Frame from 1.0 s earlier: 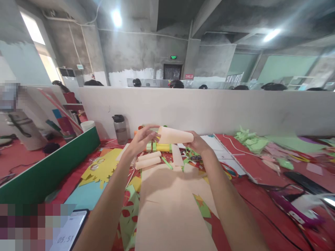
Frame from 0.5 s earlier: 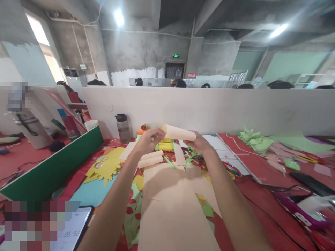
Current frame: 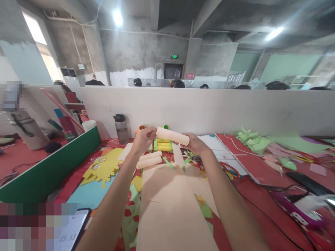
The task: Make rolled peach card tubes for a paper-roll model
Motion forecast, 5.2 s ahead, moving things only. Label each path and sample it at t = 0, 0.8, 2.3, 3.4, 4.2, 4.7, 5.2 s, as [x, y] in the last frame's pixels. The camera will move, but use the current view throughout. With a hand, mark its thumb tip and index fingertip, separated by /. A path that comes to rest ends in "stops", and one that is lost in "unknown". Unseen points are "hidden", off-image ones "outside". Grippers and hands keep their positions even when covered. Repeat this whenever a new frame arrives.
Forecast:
rolled peach card tube: [173, 136] [167, 138] [173, 139] hidden [167, 132] [160, 141] [160, 141]
left hand: [155, 134]/[159, 134] [157, 141]/[154, 139] [162, 139]/[164, 137] unknown
right hand: [179, 141]/[176, 140] [177, 141]/[173, 134] [181, 140]/[178, 139] [169, 149]/[170, 152] [181, 129]/[179, 128] [177, 140]/[175, 142] [178, 138]/[180, 145]

